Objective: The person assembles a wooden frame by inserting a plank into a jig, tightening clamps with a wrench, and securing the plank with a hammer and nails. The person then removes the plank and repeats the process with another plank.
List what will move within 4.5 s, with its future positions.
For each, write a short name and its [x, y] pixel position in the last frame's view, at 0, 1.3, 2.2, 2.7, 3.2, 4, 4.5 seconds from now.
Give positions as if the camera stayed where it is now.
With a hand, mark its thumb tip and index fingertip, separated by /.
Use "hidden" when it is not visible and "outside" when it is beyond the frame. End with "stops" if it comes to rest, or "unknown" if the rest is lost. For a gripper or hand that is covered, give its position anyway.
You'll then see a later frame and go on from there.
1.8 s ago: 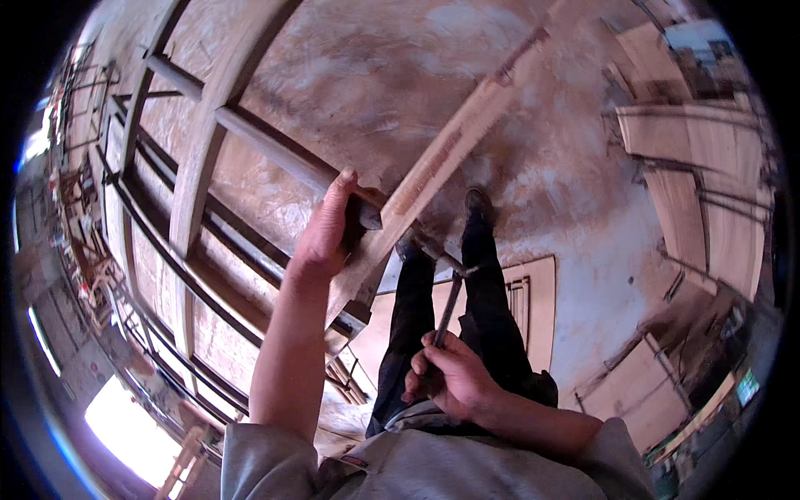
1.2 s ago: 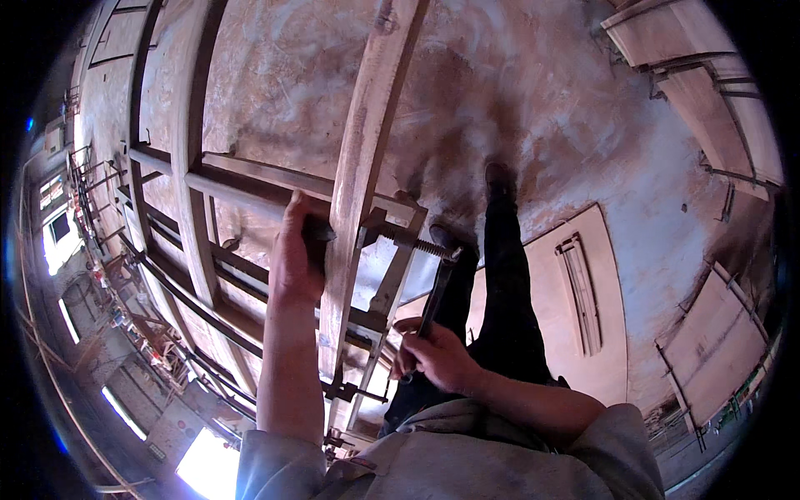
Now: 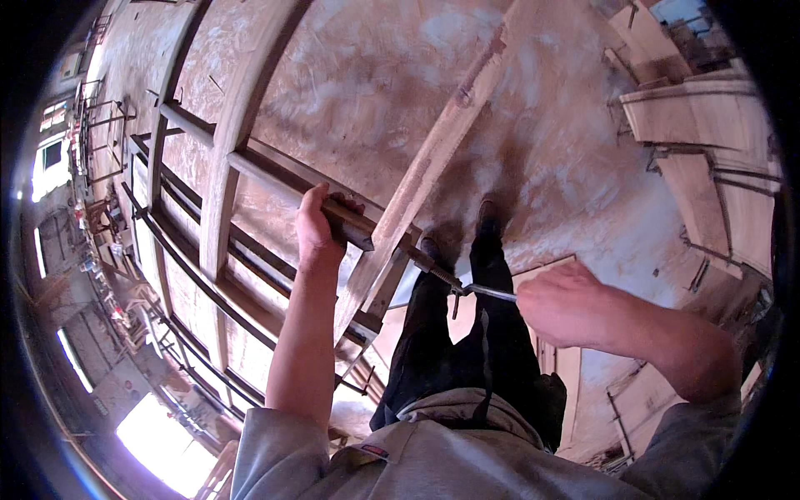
metal wrench: [494, 294] [501, 249] [501, 331] [506, 248] [469, 311] [542, 232] [502, 236]
bar clamp screw with handle: [438, 271] [468, 262] [452, 277] [481, 262] [464, 264] [523, 244] [502, 252]
left hand: [323, 185]/[332, 190] [273, 140]/[280, 148] [276, 139]/[283, 147] [283, 141]/[293, 148] [290, 140]/[300, 148] [297, 133]/[318, 137] [288, 137]/[294, 139]
right hand: [535, 315]/[545, 315] [510, 224]/[516, 219] [518, 365]/[531, 356] [517, 219]/[515, 210] [445, 335]/[437, 342] [551, 160]/[551, 175] [491, 196]/[487, 201]

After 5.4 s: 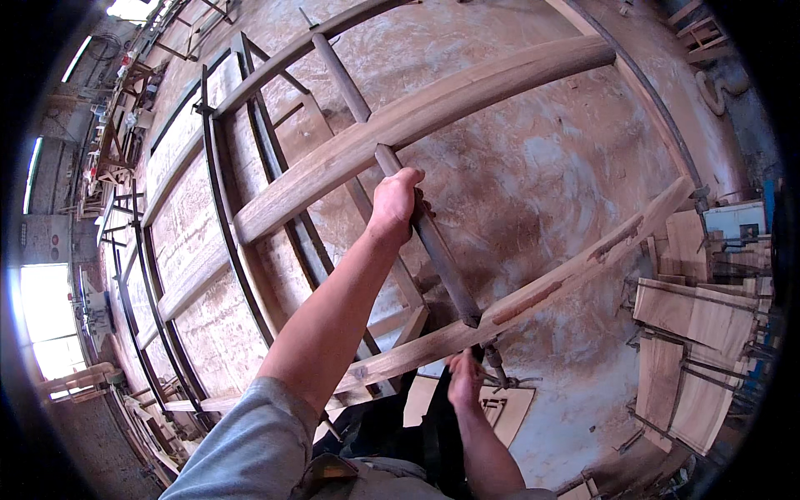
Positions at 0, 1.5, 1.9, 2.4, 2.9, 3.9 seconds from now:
metal wrench: [480, 372] [480, 416] [401, 436] [370, 424] [354, 446] [407, 413]
left hand: [416, 172]/[416, 182] [300, 400]/[295, 384] [322, 380]/[315, 373] [322, 367]/[319, 368] [325, 365]/[322, 363] [289, 378]/[288, 371]
right hand: [467, 350]/[462, 368] [467, 407]/[458, 412] [390, 434]/[388, 421] [365, 427]/[372, 413] [346, 437]/[346, 436] [391, 416]/[397, 406]

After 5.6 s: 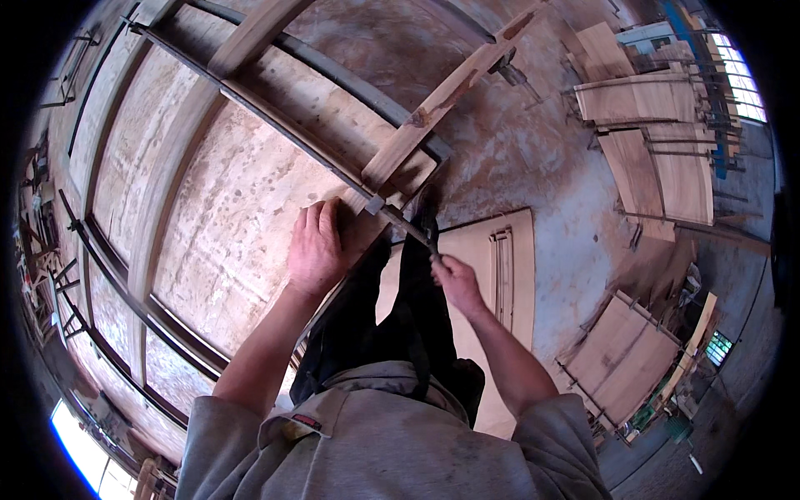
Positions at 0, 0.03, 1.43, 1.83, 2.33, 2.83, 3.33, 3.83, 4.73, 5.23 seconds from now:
metal wrench: [435, 255] [430, 254] [428, 238] [402, 281] [472, 227] [433, 242] [426, 284] [472, 233] [413, 263] [453, 283]
bar clamp screw with handle: [406, 225] [404, 224] [404, 239] [404, 227] [392, 229] [424, 237] [370, 236] [402, 225] [426, 224] [388, 243]
left hand: [354, 236]/[333, 199] [354, 236]/[333, 200] [342, 241]/[328, 206] [346, 236]/[330, 202] [355, 235]/[339, 197] [353, 238]/[341, 204] [348, 230]/[339, 201] [352, 231]/[343, 201] stops
right hand: [430, 265]/[429, 267] [426, 271]/[424, 274] [436, 207]/[422, 213] [392, 291]/[373, 304] [508, 192]/[505, 202] [422, 211]/[413, 212] [452, 287]/[432, 312] [522, 198]/[517, 216] [405, 254]/[386, 264] [479, 281]/[462, 292]

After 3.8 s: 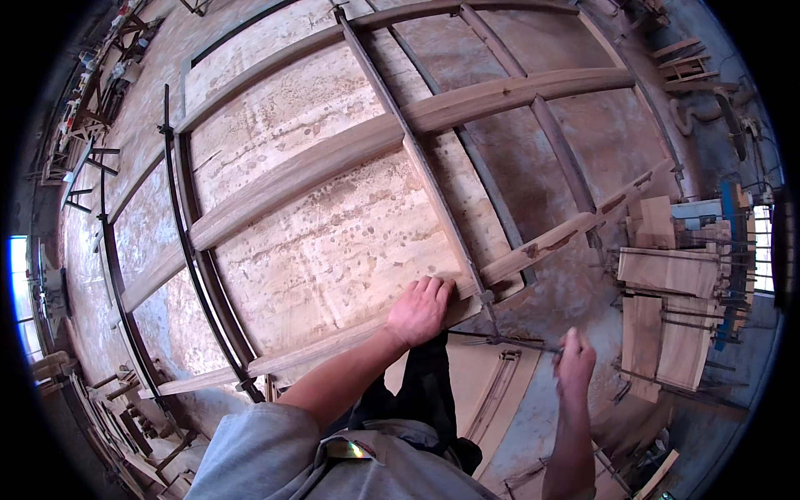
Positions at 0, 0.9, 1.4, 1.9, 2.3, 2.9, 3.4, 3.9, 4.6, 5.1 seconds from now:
metal wrench: [526, 344] [455, 350] [509, 373] [526, 354] [508, 333] [486, 331] [480, 349] [459, 351] [471, 366] [483, 344]
bar clamp screw with handle: [491, 320] [486, 325] [494, 329] [492, 322] [477, 335] [477, 334] [483, 323] [483, 325] [490, 324] [492, 321]
right hand: [571, 331]/[561, 342] [451, 340]/[435, 342] [527, 377]/[515, 381] [566, 348]/[560, 360] [533, 298]/[531, 302] [496, 308]/[482, 317] [475, 341]/[465, 359] [442, 334]/[434, 358] [470, 362]/[455, 371] [511, 345]/[510, 350]

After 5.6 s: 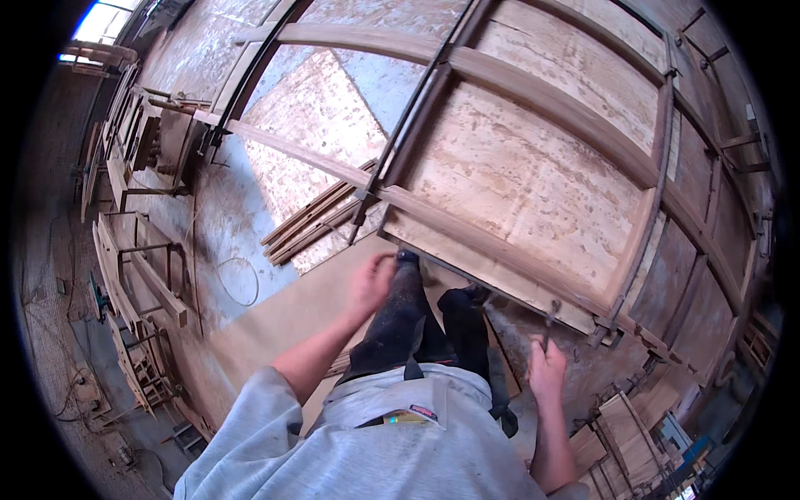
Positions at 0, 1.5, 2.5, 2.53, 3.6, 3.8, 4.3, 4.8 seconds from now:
metal wrench: [548, 330] [382, 265] [337, 249] [335, 247] [367, 270] [387, 278] [394, 274] [421, 292]
bar clamp screw with handle: [356, 225] [371, 229] [369, 244] [367, 241] [353, 218] [362, 228] [377, 245] [391, 242]
left hand: [391, 262]/[392, 256] [343, 192]/[352, 163] [358, 189]/[366, 177] [359, 192]/[368, 178] [362, 194]/[372, 177] [360, 194]/[377, 174] [364, 191]/[367, 179] [376, 194]/[376, 184]
right hand: [534, 343]/[528, 342] [395, 279]/[401, 280] [320, 221]/[306, 221] [317, 223]/[303, 222] [398, 284]/[384, 287] [422, 285]/[416, 285] [418, 268]/[412, 267] [454, 296]/[440, 300]

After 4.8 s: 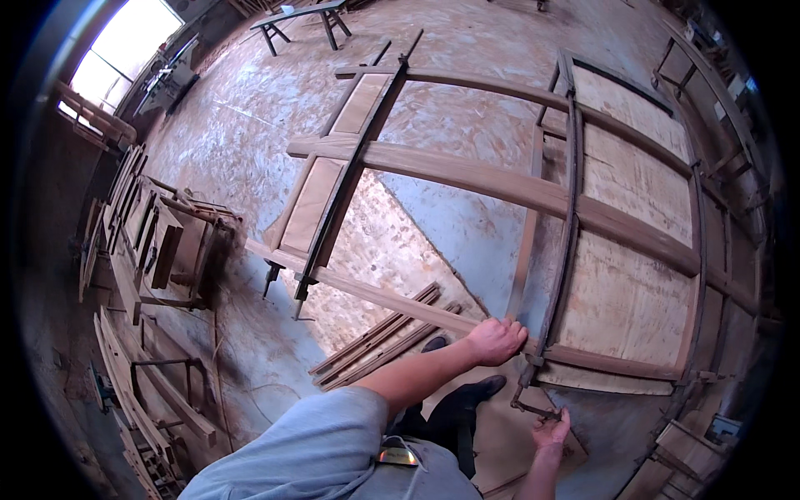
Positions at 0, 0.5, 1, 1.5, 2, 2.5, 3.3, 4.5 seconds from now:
metal wrench: [538, 410] [548, 412] [535, 405] [555, 419] [525, 386] [378, 388] [291, 330] [270, 298]
left hand: [515, 345]/[512, 335] [517, 343]/[516, 336] [518, 344]/[515, 335] [477, 373]/[480, 350] [303, 430]/[302, 435] [276, 226]/[281, 225] [300, 229]/[288, 239] [283, 258]/[289, 265]
right hand: [566, 405]/[557, 412] [573, 408]/[565, 412] [540, 409]/[540, 410] [549, 422]/[547, 427] [518, 397]/[514, 394] [365, 394]/[369, 393] [288, 342]/[294, 339] [271, 284]/[258, 281]

